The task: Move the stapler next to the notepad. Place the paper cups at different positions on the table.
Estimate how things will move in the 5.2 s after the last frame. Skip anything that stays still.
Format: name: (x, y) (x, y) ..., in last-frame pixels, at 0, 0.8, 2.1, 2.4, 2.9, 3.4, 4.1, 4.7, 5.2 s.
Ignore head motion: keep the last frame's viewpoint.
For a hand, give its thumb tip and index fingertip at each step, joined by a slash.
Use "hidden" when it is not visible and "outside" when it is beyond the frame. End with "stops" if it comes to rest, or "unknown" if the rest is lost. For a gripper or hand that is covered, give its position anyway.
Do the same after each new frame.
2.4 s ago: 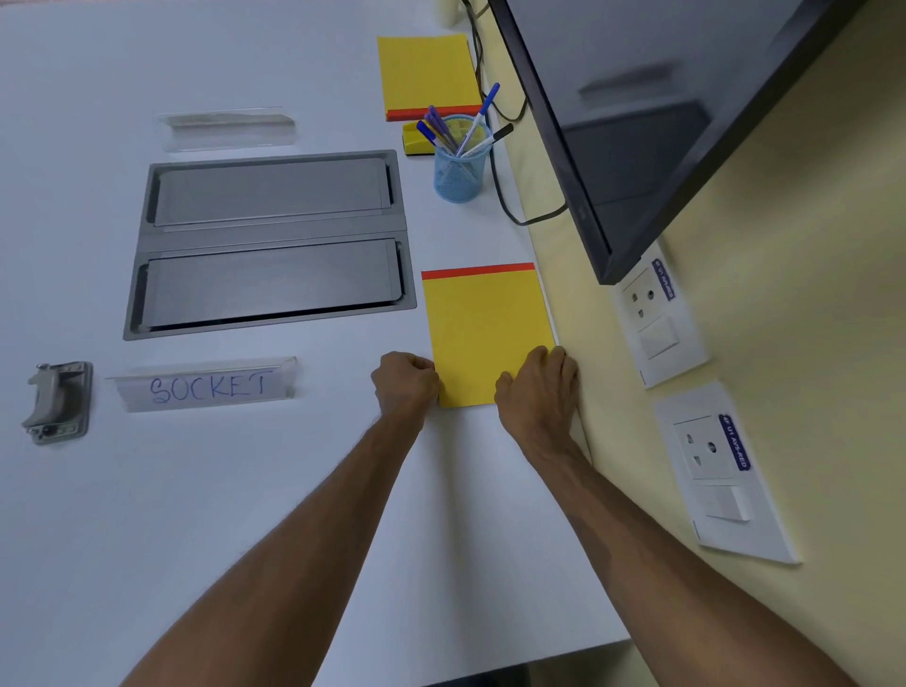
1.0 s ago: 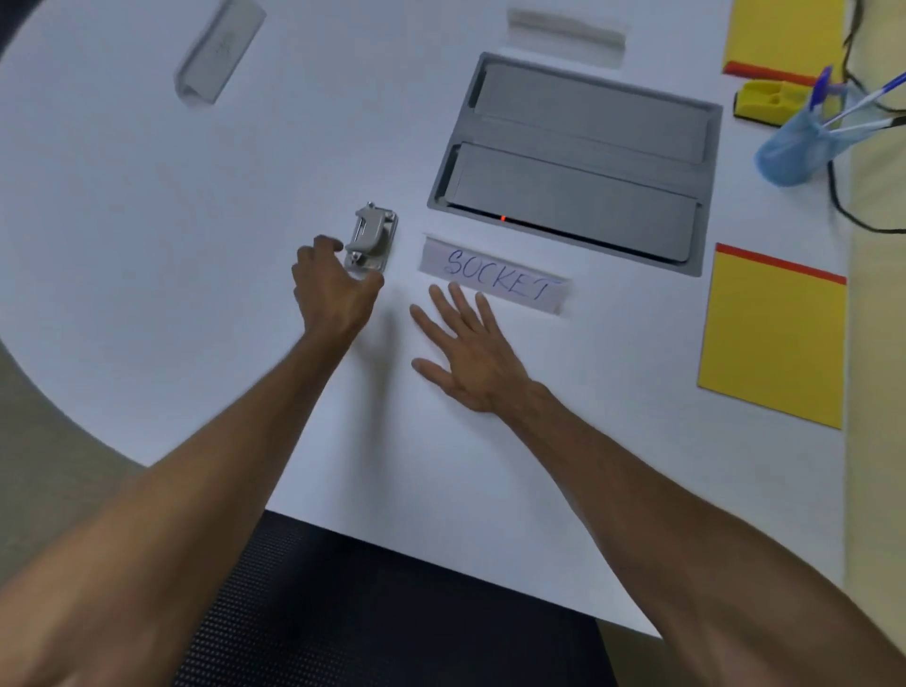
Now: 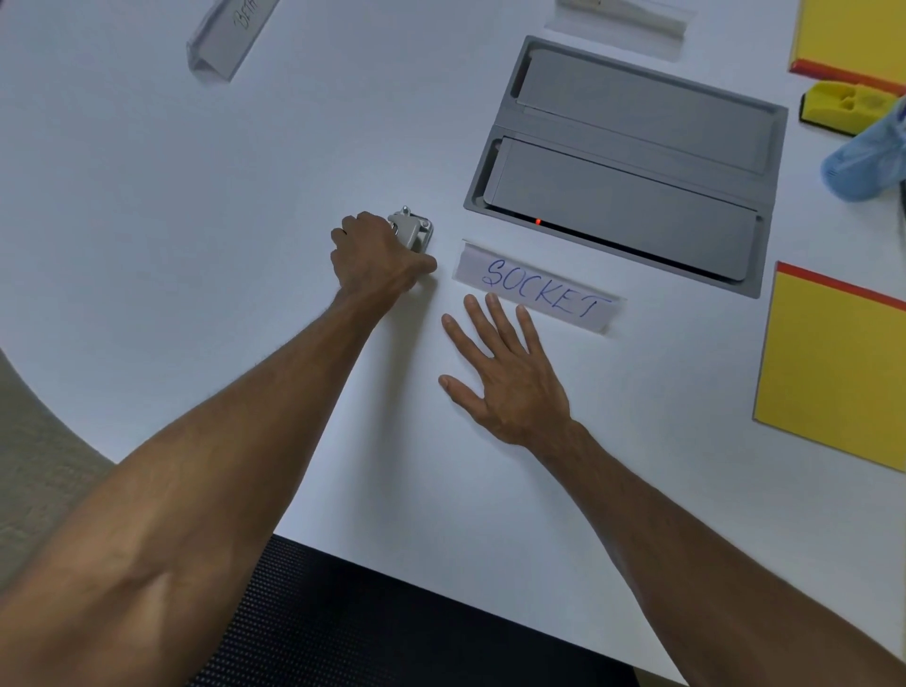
small grey metal stapler: (409, 234) (391, 261) (836, 343) (874, 297) (865, 257) (860, 254) outside stops
left hand: (429, 260)/(377, 234) (397, 294)/(369, 251) (778, 371)/(758, 296) (766, 338)/(750, 280) (765, 333)/(742, 278) (762, 333)/(739, 279) (784, 372)/(800, 319) (701, 533)/(705, 405) outside/(423, 681)
right hand: (450, 374)/(456, 315) (447, 375)/(453, 317) (797, 352)/(867, 309) (834, 301)/(903, 274) (835, 243)/(890, 250) (833, 241)/(880, 252) (819, 404)/(833, 387) (795, 545)/(800, 522) outside/(720, 683)

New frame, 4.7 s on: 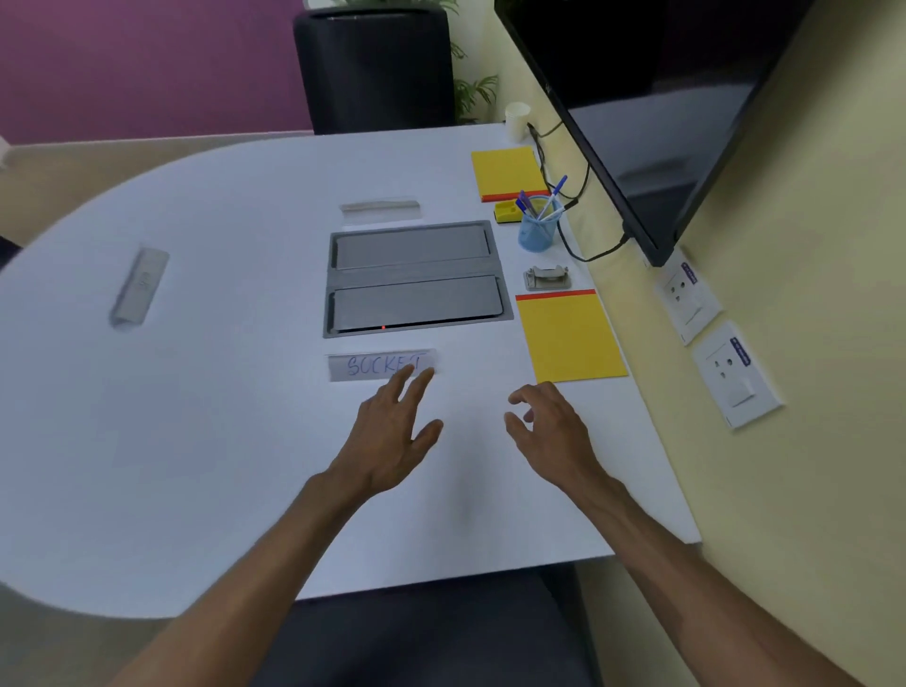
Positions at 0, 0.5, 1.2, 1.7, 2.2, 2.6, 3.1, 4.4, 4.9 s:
left hand: (438, 420)/(424, 369) (310, 514)/(274, 443) outside outside outside outside outside outside outside
right hand: (507, 416)/(510, 406) (409, 472)/(411, 444) outside outside outside outside outside outside outside

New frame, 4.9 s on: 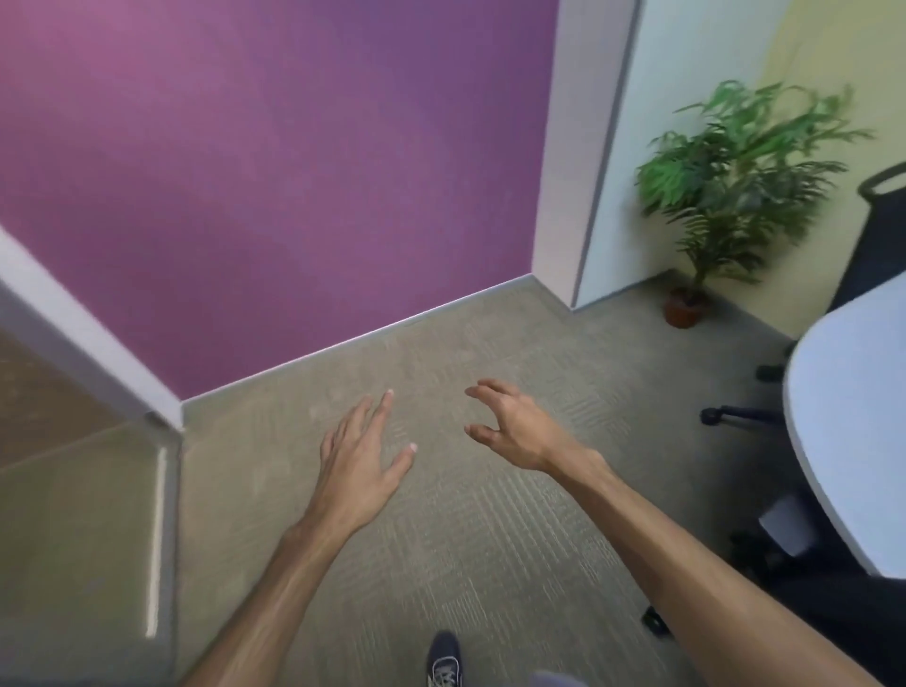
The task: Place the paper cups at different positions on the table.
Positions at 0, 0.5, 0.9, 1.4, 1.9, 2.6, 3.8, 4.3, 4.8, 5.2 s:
left hand: (409, 442)/(382, 388) (500, 310)/(493, 271) (609, 240)/(606, 209) (708, 197)/(715, 173) (810, 153)/(829, 134) outside outside outside outside outside
right hand: (468, 425)/(470, 386) (547, 332)/(560, 307) (644, 262)/(660, 247) (734, 217)/(754, 208) (844, 184)/(872, 180) outside outside outside outside outside

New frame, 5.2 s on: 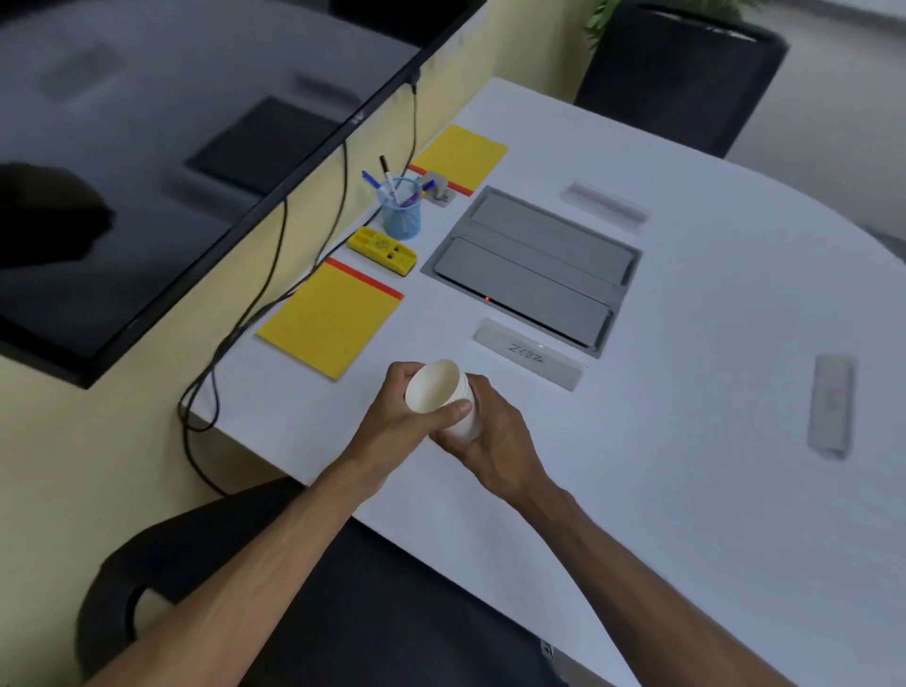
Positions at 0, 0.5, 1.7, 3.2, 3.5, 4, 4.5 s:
white paper cup: (439, 394) (548, 371) (597, 416) outside outside outside outside
white paper cup: hidden (586, 414) (626, 390) stops
left hand: (467, 404)/(434, 369) (577, 372)/(527, 348) (633, 416)/(578, 397) outside outside outside outside
right hand: (433, 426)/(452, 388) (579, 437)/(602, 397) (623, 413)/(642, 377) outside outside outside outside

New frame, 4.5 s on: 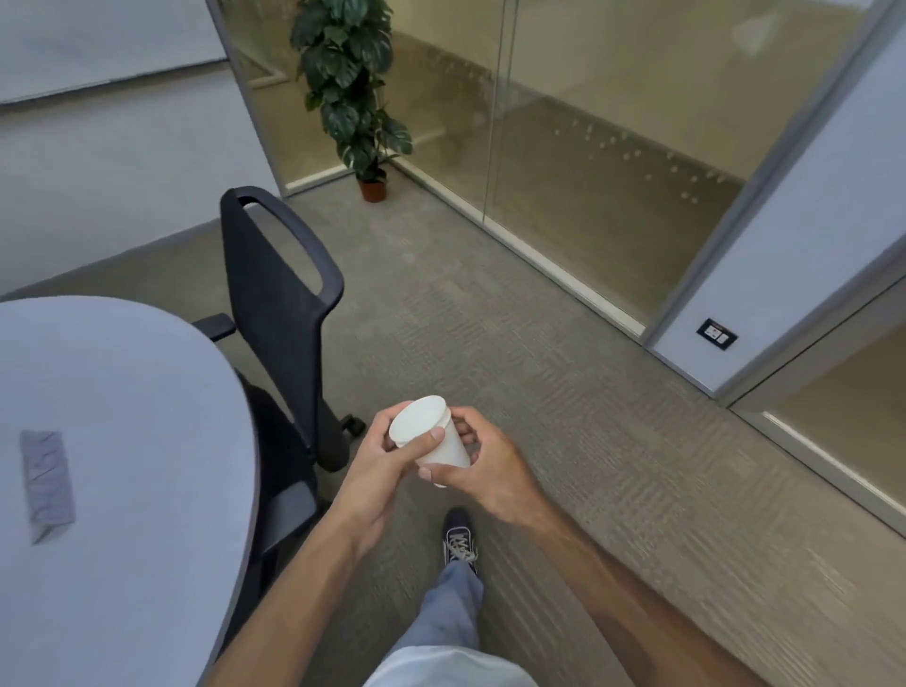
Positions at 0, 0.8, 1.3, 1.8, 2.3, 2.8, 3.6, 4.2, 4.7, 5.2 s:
white paper cup: (428, 433) (419, 167) (366, 134) (261, 103) (169, 84) (94, 68) outside outside outside outside
white paper cup: hidden (470, 205) (409, 137) (300, 97) (197, 66) (107, 57) outside outside outside (1, 397)
left hand: (442, 427)/(427, 399) (424, 153)/(410, 153) (373, 123)/(358, 130) (264, 90)/(250, 97) (172, 73)/(158, 82) (95, 55)/(77, 71) outside outside outside outside
right hand: (422, 463)/(438, 411) (465, 209)/(471, 192) (409, 144)/(406, 133) (298, 101)/(294, 95) (198, 68)/(193, 68) (111, 60)/(94, 63) outside outside outside (11, 380)/outside

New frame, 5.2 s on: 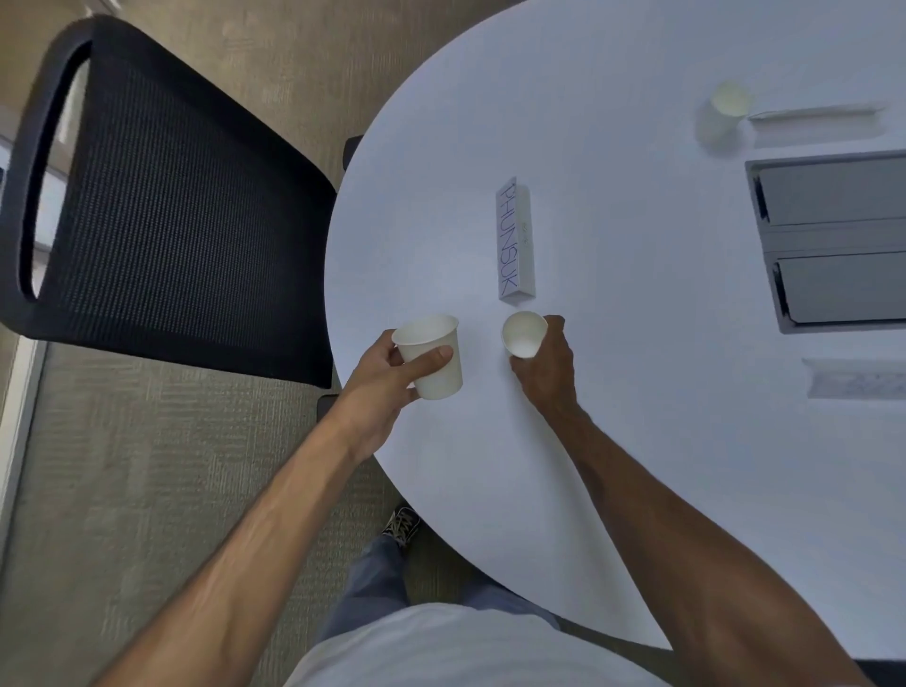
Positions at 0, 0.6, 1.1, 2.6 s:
white paper cup: (430, 356) (445, 379) (598, 431) (771, 386)
left hand: (446, 354)/(434, 333) (463, 390)/(458, 350) (623, 478)/(618, 399) (755, 416)/(723, 359)
right hand: (515, 361)/(540, 328) (565, 410)/(577, 363) (569, 490)/(629, 425) (744, 407)/(787, 385)

